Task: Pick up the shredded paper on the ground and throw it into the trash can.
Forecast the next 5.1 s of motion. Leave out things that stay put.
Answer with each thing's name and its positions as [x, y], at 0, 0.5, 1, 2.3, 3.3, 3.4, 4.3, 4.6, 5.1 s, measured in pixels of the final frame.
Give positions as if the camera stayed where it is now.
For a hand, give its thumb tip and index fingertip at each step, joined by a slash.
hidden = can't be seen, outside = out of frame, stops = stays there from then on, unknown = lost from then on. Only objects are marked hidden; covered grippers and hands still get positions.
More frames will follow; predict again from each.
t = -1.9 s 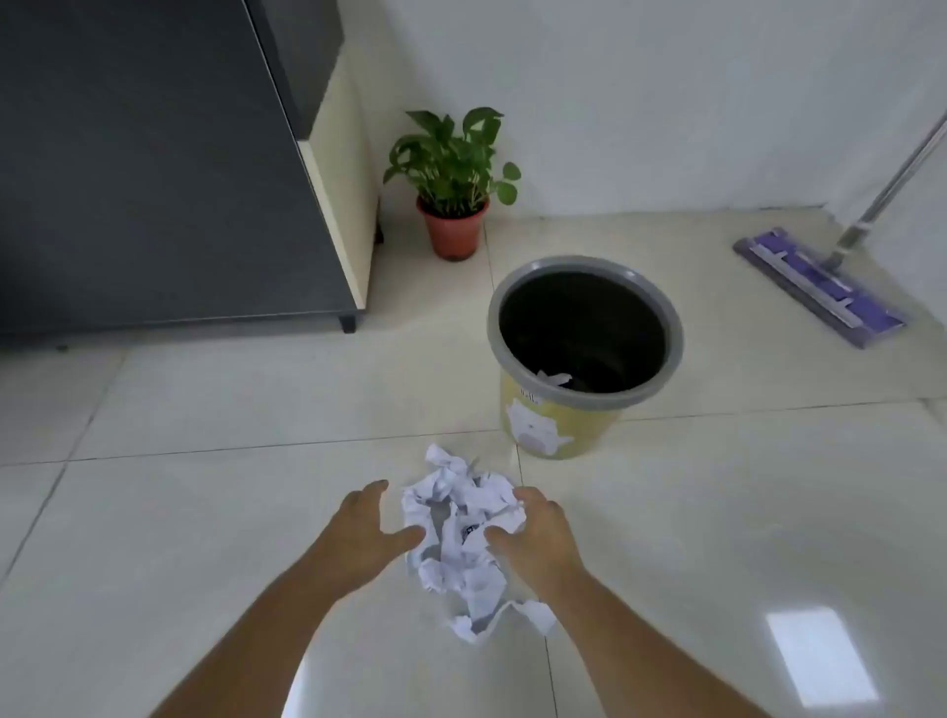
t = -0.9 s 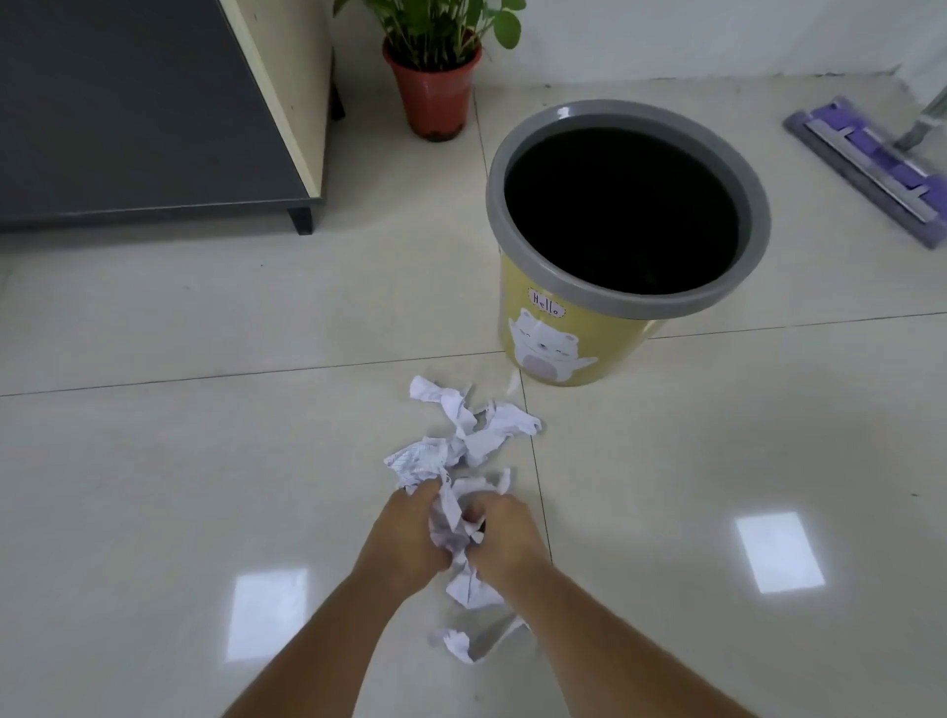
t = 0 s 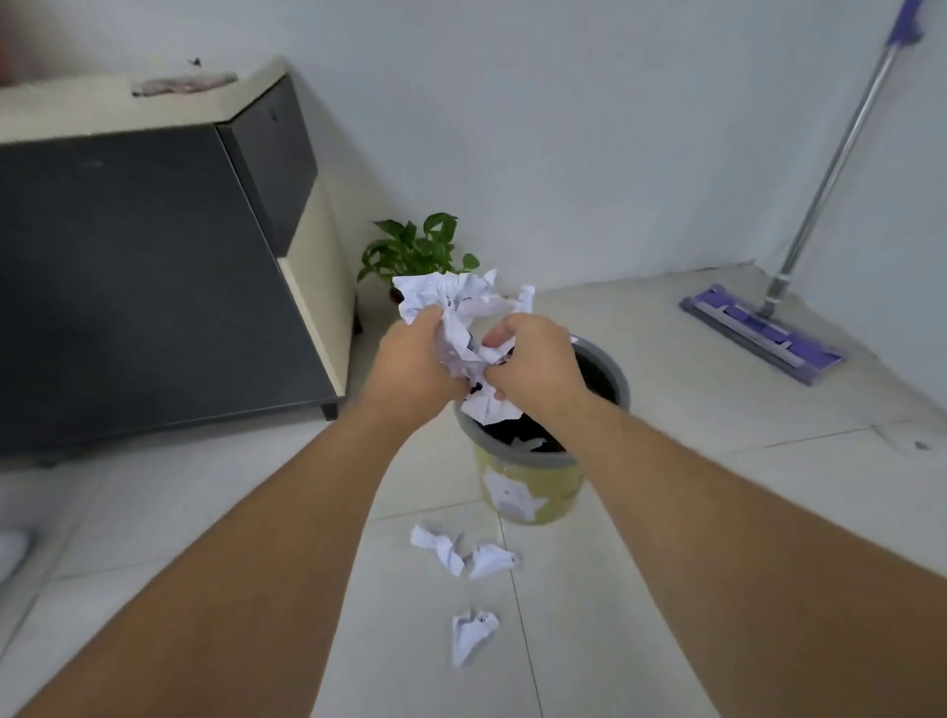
large bunch of shredded white paper: [465, 326] [556, 300] [552, 432] stops
small bunch of white paper scraps: [463, 554] [463, 554] [463, 554] [473, 544] [453, 471] [454, 414] [565, 333] hidden hidden
thin white paper strip: [466, 667] [466, 667] [466, 667] outside [521, 546] [524, 488] [581, 369] hidden hidden
left hand: [471, 386]/[451, 349] [564, 357]/[545, 313] [541, 404]/[542, 362] [475, 604]/[502, 552] [434, 462]/[428, 464] [426, 409]/[431, 407] [526, 347]/[535, 333] [560, 367]/[545, 343] [484, 391]/[443, 372]
right hand: [500, 372]/[494, 367] [587, 343]/[581, 318] [575, 399]/[587, 351] outside/[483, 714] [540, 489]/[534, 488] [543, 432]/[538, 434] [607, 342]/[604, 343] [604, 362]/[611, 356] [619, 401]/[647, 388]

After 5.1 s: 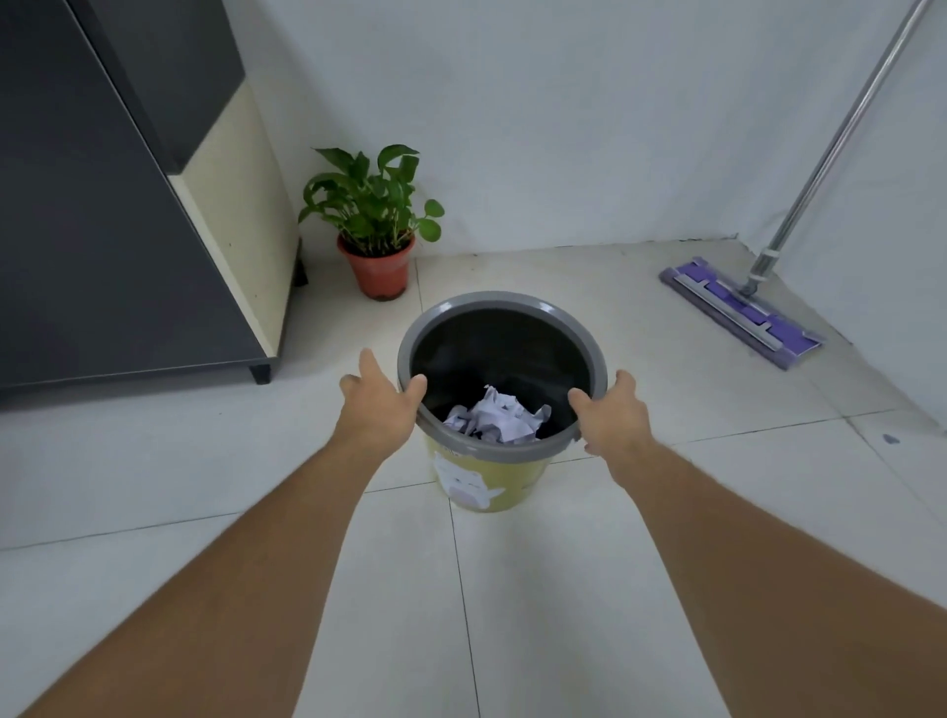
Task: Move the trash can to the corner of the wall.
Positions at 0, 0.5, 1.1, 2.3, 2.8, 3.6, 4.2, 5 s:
yellow trash can with gray rim: [499, 400] [499, 400] [601, 91] hidden hidden hidden hidden outside
large bunch of shredded white paper: [496, 420] [496, 420] [599, 147] hidden hidden hidden hidden outside
left hand: [419, 373]/[371, 348] [424, 405]/[416, 390] outside unknown
right hand: [578, 392]/[611, 376] [577, 414]/[593, 393] [829, 26]/outside unknown

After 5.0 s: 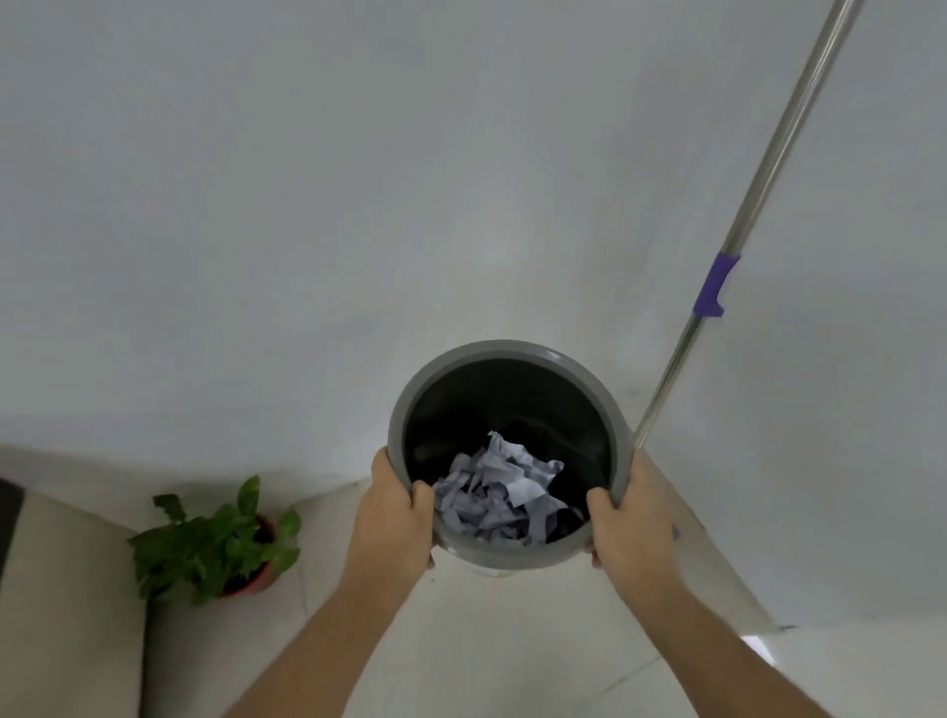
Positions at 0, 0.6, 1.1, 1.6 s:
yellow trash can with gray rim: [509, 456] [485, 553] [480, 562] [482, 567]
large bunch of shredded white paper: [499, 493] [480, 577] [475, 584] [475, 586]
left hand: [415, 484]/[413, 464] [433, 571]/[431, 558] [430, 578]/[426, 564] [436, 580]/[426, 564]
right hand: [601, 492]/[615, 452] [535, 575]/[543, 548] [528, 586]/[535, 560] [528, 590]/[540, 561]

